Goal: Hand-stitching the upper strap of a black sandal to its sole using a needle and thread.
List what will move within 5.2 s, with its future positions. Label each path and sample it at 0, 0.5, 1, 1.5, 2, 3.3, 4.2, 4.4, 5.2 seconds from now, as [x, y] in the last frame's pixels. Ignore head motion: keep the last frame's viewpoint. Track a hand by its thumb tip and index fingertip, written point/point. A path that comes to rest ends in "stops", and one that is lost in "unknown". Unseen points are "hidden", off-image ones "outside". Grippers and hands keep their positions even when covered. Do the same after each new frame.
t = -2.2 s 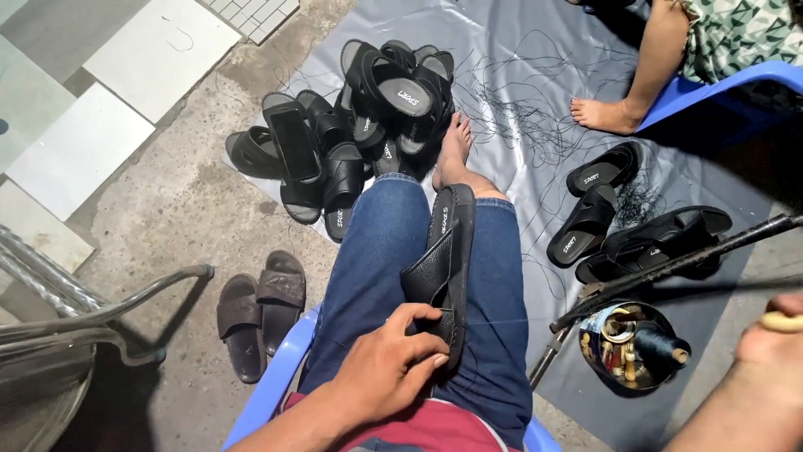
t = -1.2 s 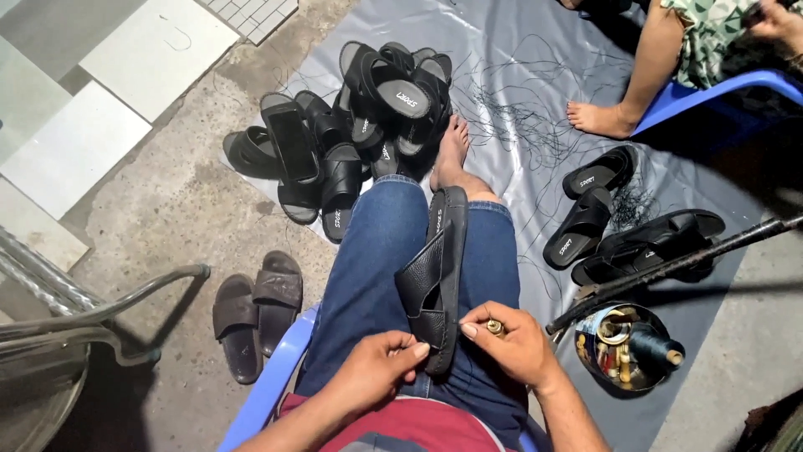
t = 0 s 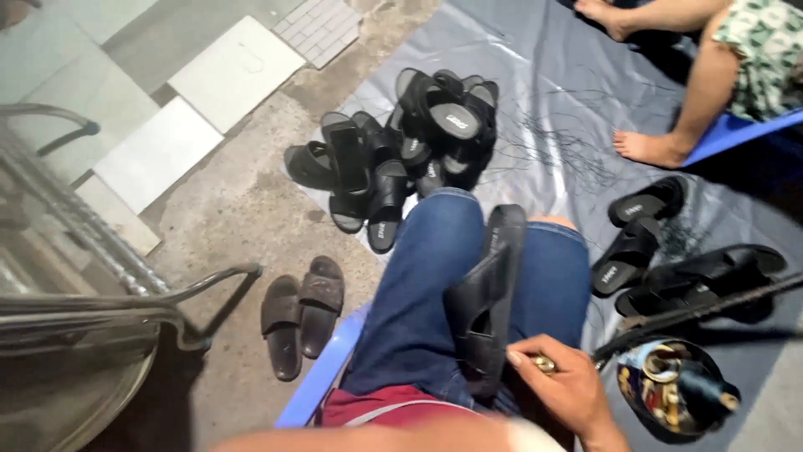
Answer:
black cross-strap sandal: [489, 299] [502, 283] [502, 286] [505, 286] [502, 284] [506, 283] [506, 288] [508, 286] [508, 272]
wooden-handled stitching awl: [542, 363] [553, 352] [563, 346] [537, 361] [530, 364] [537, 361] stops
right hand: [515, 354]/[512, 354] [523, 345]/[520, 345] [565, 360]/[548, 340] [502, 370]/[523, 347] [499, 371]/[517, 355] [500, 365]/[519, 354] [503, 364]/[523, 351] stops

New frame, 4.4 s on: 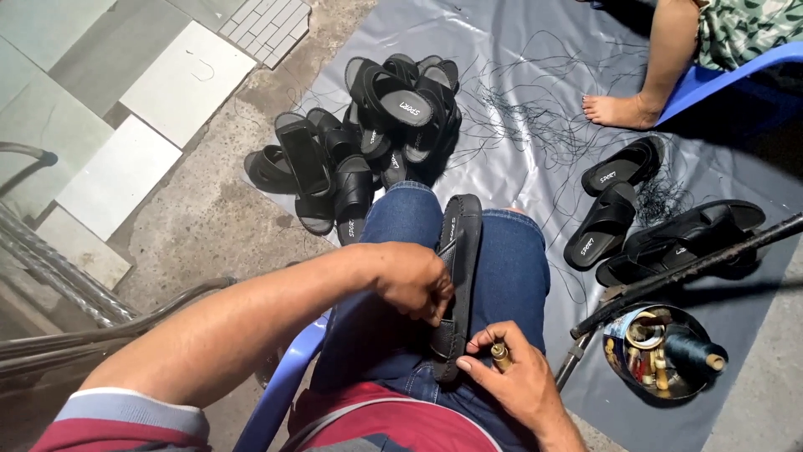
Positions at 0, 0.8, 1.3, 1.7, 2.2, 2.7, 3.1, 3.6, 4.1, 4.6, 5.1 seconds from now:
wooden-handled stitching awl: [499, 354] [499, 354] [500, 354] [500, 354] [521, 357] [479, 344] [476, 339] [479, 340] [476, 344] [474, 349] [482, 365]
small white lump of wax: hidden hidden hidden [315, 193] [239, 227] hidden hidden hidden hidden hidden hidden
left hand: [422, 315]/[434, 322] [442, 322]/[440, 316] [457, 330]/[464, 313] [326, 203]/[319, 193] [308, 264]/[309, 246] [442, 351]/[438, 319] [448, 349]/[437, 319] [456, 345]/[444, 322] [451, 332]/[444, 325] [401, 343]/[402, 343] [432, 331]/[449, 317]
right hand: [462, 360]/[482, 347] [463, 362]/[481, 346] [465, 364]/[482, 347] [465, 364]/[482, 346] [495, 361]/[492, 336] [487, 360]/[466, 334] [494, 353]/[464, 331] [487, 354]/[472, 335] [473, 339]/[485, 345] [466, 354]/[468, 336] [466, 357]/[469, 335]

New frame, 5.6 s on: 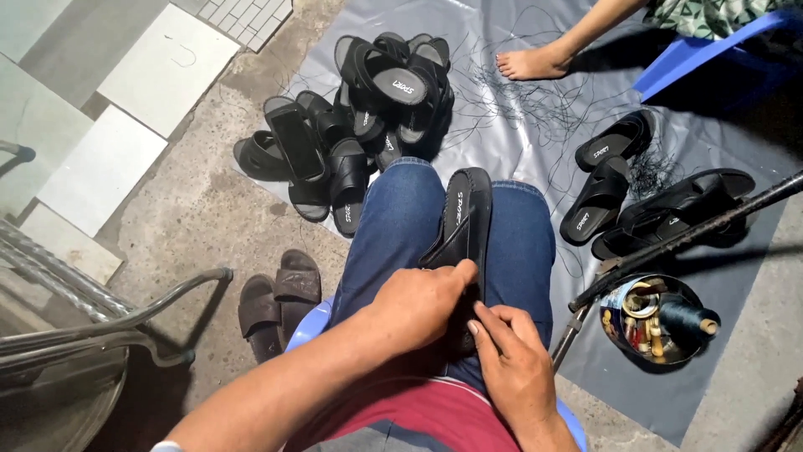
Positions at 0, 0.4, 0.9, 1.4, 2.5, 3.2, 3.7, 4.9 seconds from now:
wooden-handled stitching awl: [483, 329] [482, 323] [480, 319] [484, 327] [515, 329] [517, 315] [800, 327] [517, 313]
left hand: [445, 303]/[456, 288] [445, 306]/[457, 278] [451, 295]/[439, 281] [450, 293]/[443, 275] [466, 325]/[476, 285] [463, 326]/[460, 320] [451, 329]/[452, 322] [438, 293]/[458, 282]
right hand: [475, 329]/[476, 308] [476, 330]/[476, 305] [467, 317]/[474, 303] [472, 321]/[475, 304] [528, 339]/[500, 297] [486, 314]/[497, 316] [518, 311]/[519, 299] [483, 312]/[484, 312]

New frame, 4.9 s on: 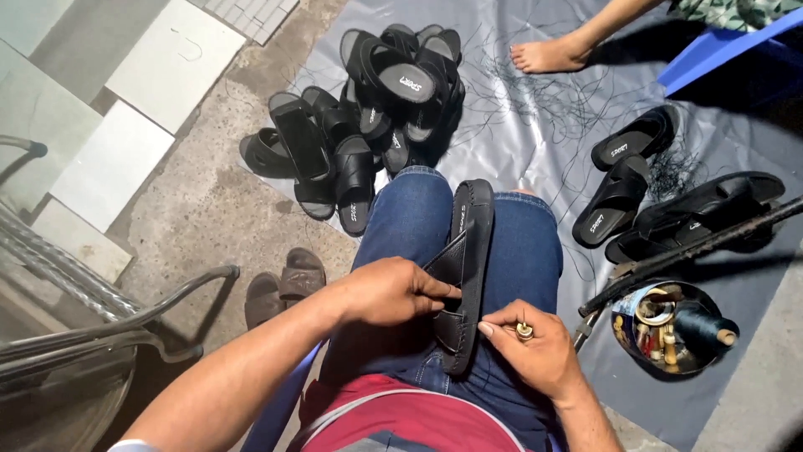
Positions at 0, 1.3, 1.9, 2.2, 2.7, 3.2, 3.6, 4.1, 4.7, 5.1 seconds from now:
wooden-handled stitching awl: [522, 330] [490, 324] [492, 325] [497, 329] [495, 328] [492, 325] [494, 331] [491, 334] stops
left hand: [439, 309]/[460, 296] [463, 353]/[457, 293] [465, 352]/[460, 294] [473, 354]/[470, 298] [477, 353]/[472, 299] [477, 348]/[471, 298] [426, 343]/[414, 343] [432, 336]/[430, 315] [468, 330]/[472, 333] [440, 317]/[455, 297]
right hand: [486, 328]/[487, 328] [515, 339]/[479, 320] [514, 338]/[481, 317] [509, 350]/[490, 319] [513, 335]/[488, 322] [494, 331]/[487, 320] [494, 341]/[489, 323] [490, 343]/[486, 320] stops

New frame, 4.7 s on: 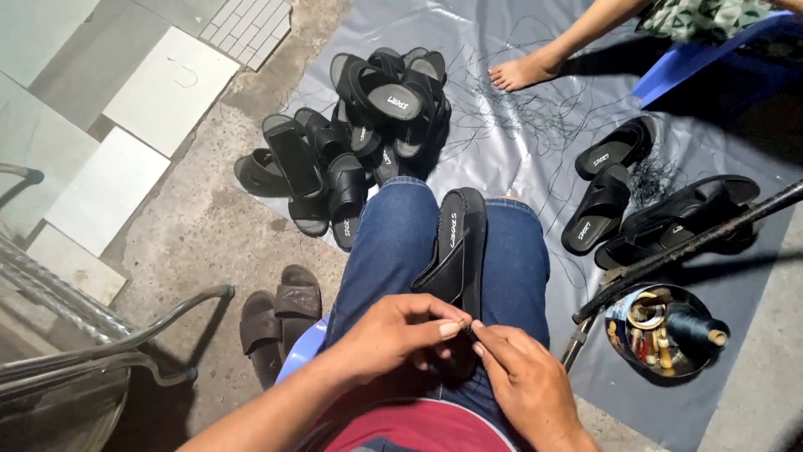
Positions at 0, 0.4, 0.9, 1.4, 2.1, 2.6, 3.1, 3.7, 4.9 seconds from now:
wooden-handled stitching awl: [474, 335] [476, 336] [479, 336] [482, 335] [484, 346] [497, 350] [513, 354] [500, 351] [509, 331]
left hand: [456, 327]/[460, 331] [430, 319]/[445, 299] [439, 335]/[463, 311] [448, 317]/[438, 304] [445, 320]/[446, 311] [441, 323]/[473, 298] [471, 349]/[479, 314] [452, 354]/[458, 347] [432, 337]/[435, 301]
right hand: [480, 349]/[473, 323] [479, 348]/[475, 322] [481, 350]/[477, 320] [472, 333]/[476, 317] [473, 342]/[474, 320] [501, 367]/[483, 323] [525, 366]/[497, 320] [479, 349]/[479, 347] [484, 327]/[483, 326]

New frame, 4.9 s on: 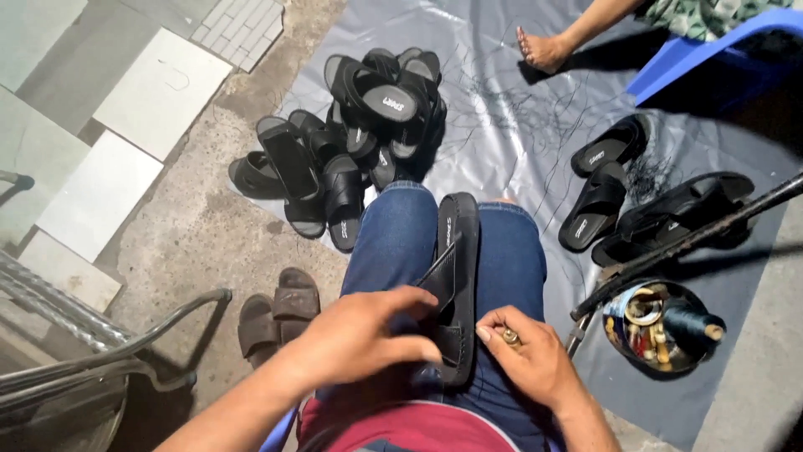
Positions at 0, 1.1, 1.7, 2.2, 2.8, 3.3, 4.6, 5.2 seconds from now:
wooden-handled stitching awl: [508, 335] [499, 335] [482, 332] [481, 331] [485, 335] hidden [476, 343] [480, 348]
left hand: [431, 345]/[434, 308] [399, 302]/[400, 286] [454, 347]/[441, 323] [456, 345]/[441, 323] [468, 341]/[448, 328] [456, 334]/[446, 330] [437, 337]/[456, 319] [439, 318]/[440, 300]
right hand: [483, 331]/[482, 331] [506, 348]/[485, 321] [503, 341]/[471, 325] [503, 341]/[471, 325] [490, 345]/[484, 333] [484, 339]/[488, 336] [472, 349]/[472, 327] [468, 346]/[468, 325]

